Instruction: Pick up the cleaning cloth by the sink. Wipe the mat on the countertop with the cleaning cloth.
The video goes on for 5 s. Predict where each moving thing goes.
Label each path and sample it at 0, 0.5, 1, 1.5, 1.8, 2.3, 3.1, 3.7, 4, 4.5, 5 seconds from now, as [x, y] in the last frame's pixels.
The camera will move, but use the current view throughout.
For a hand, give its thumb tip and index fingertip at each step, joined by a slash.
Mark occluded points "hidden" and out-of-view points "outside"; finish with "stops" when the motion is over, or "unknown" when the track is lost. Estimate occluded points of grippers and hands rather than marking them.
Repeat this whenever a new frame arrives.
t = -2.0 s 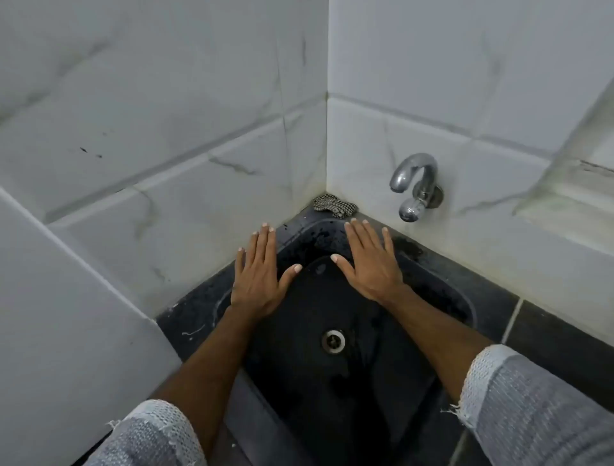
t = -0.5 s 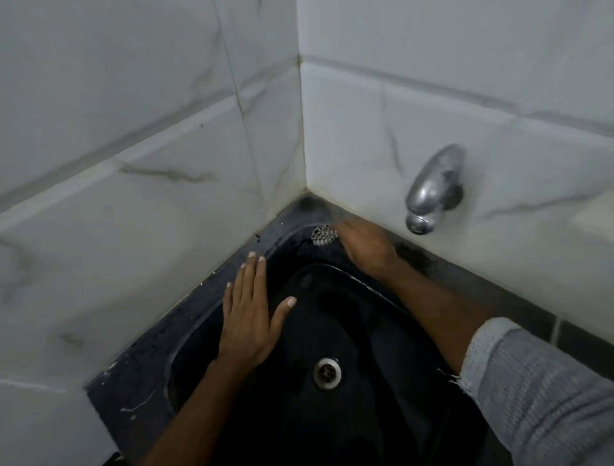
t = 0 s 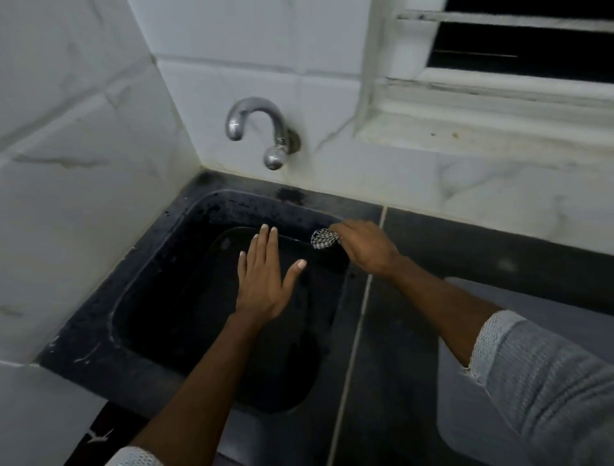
black and white checkered cloth: [326, 238] [552, 307] outside outside outside outside outside outside [613, 333] [606, 329] [601, 325]
left hand: [300, 259]/[272, 229] [558, 380]/[514, 318] outside/[605, 392] outside/[606, 384] [604, 449]/[582, 359] [594, 457]/[583, 363] stops
right hand: [342, 239]/[332, 227] [558, 314]/[542, 294] outside outside outside outside outside outside [600, 339]/[572, 320] [593, 332]/[564, 314] [588, 330]/[563, 311]

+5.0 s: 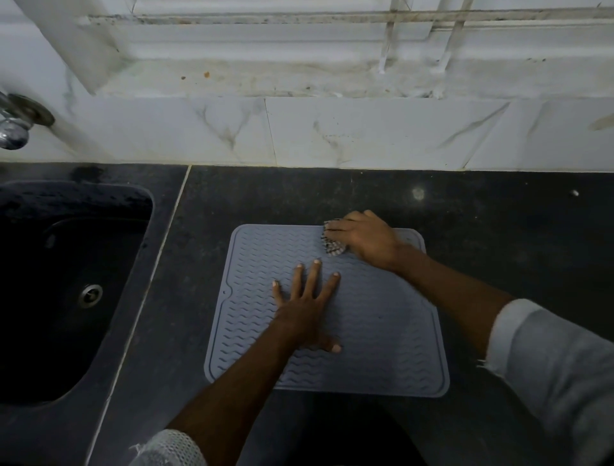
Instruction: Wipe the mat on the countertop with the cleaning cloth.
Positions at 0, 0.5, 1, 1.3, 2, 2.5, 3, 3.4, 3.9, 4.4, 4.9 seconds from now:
black and white checkered cloth: [335, 238] [336, 238] [360, 246] [355, 246] [341, 241] [342, 244] [338, 247] [305, 245] [290, 243] [287, 240] [286, 232]
left hand: [336, 351]/[336, 273] [336, 350]/[336, 273] [338, 344]/[336, 273] [298, 350]/[307, 277] stops
right hand: [344, 244]/[326, 232] [343, 239]/[326, 228] [367, 256]/[349, 241] [363, 253]/[346, 239] [346, 245]/[332, 233] [348, 252]/[331, 238] [347, 256]/[327, 240] [316, 250]/[295, 238] [300, 247]/[280, 234] [294, 244]/[277, 231] [293, 239]/[276, 225]

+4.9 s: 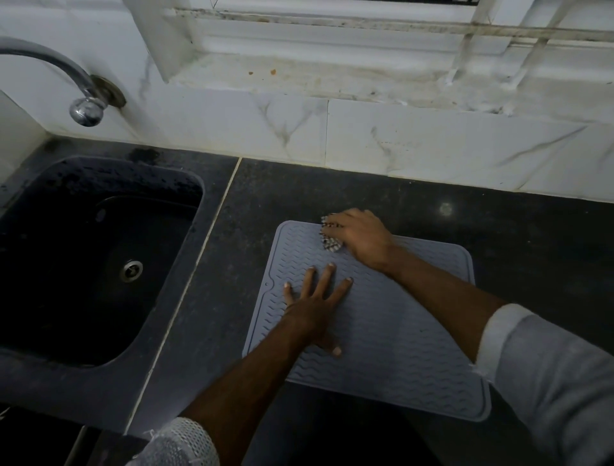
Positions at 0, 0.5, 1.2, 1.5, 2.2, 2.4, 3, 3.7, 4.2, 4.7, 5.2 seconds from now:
black and white checkered cloth: [333, 233] [367, 251] [345, 247] [315, 236] [311, 244] [341, 249] [338, 247] [336, 247] [286, 238] [282, 244] [298, 245]
right hand: [339, 241]/[323, 225] [376, 264]/[356, 244] [353, 258]/[333, 242] [321, 243]/[304, 227] [319, 252]/[300, 236] [351, 257]/[328, 242] [346, 254]/[325, 237] [343, 256]/[325, 239] [302, 248]/[280, 231] [295, 250]/[273, 236] [305, 252]/[288, 235]

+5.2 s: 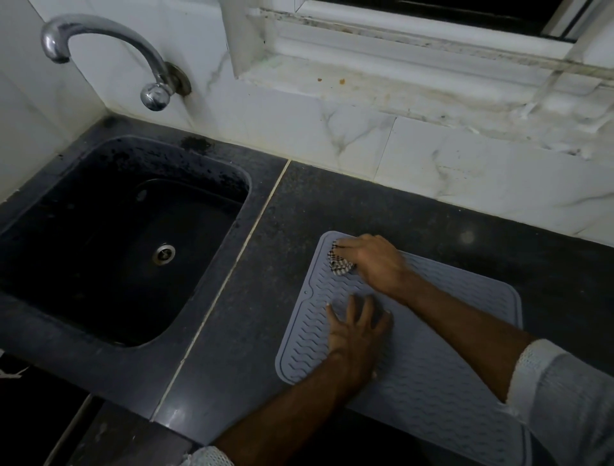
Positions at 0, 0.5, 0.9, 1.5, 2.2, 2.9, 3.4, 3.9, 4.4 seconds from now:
black and white checkered cloth: [342, 258] [358, 276] [343, 270] [374, 280] [408, 295] [401, 289] [393, 288] [396, 291] [404, 274]
left hand: [369, 375]/[387, 308] [370, 375]/[380, 308] [371, 376]/[380, 309] [371, 376]/[380, 308] [371, 375]/[381, 310] [371, 376]/[383, 309] [370, 376]/[381, 309] [371, 376]/[381, 310] [383, 379]/[411, 322]
right hand: [348, 266]/[333, 245] [361, 282]/[347, 265] [346, 276]/[334, 257] [380, 285]/[366, 266] [421, 307]/[400, 286] [409, 296]/[394, 275] [404, 295]/[385, 277] [410, 303]/[389, 281] [416, 284]/[403, 262]

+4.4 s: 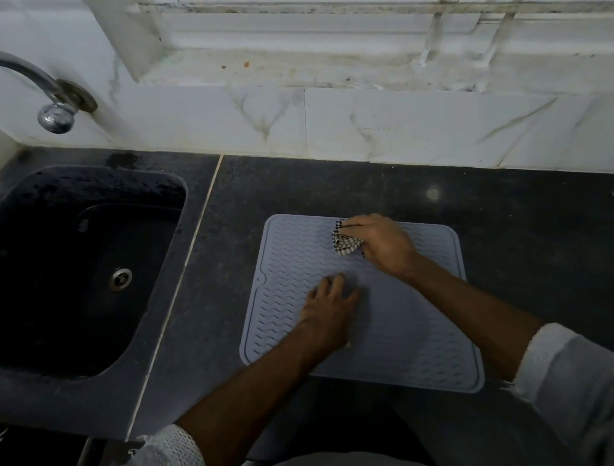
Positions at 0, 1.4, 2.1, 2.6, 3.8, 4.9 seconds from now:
black and white checkered cloth: [346, 238] [355, 255] [373, 259] [374, 247] [371, 251] [386, 254]
left hand: [345, 341]/[361, 282] [345, 344]/[359, 284] [345, 343]/[360, 285] [364, 344]/[378, 283] [365, 344]/[379, 281] [385, 346]/[398, 287]
right hand: [358, 245]/[342, 227] [363, 269]/[346, 252] [383, 269]/[365, 252] [385, 255]/[374, 235] [378, 258]/[366, 242] [394, 262]/[381, 244]

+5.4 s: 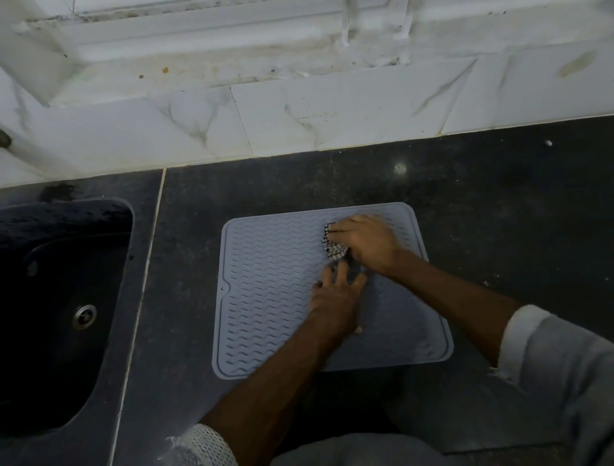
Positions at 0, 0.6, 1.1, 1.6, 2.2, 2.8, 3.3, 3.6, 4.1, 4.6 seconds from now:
black and white checkered cloth: [336, 241] [338, 244] [378, 242] [369, 241] [372, 245] [396, 245] [383, 244] [386, 237] [400, 239] [409, 239]
left hand: [357, 330]/[361, 270] [356, 332]/[360, 270] [356, 329]/[366, 271] [366, 329]/[386, 280] stops
right hand: [343, 248]/[328, 229] [345, 257]/[329, 238] [392, 249]/[370, 232] [373, 245]/[362, 232] [378, 247]/[365, 232] [403, 259]/[390, 239] [390, 254]/[377, 238] [391, 247]/[382, 230] [409, 250]/[397, 234] [413, 254]/[405, 235]

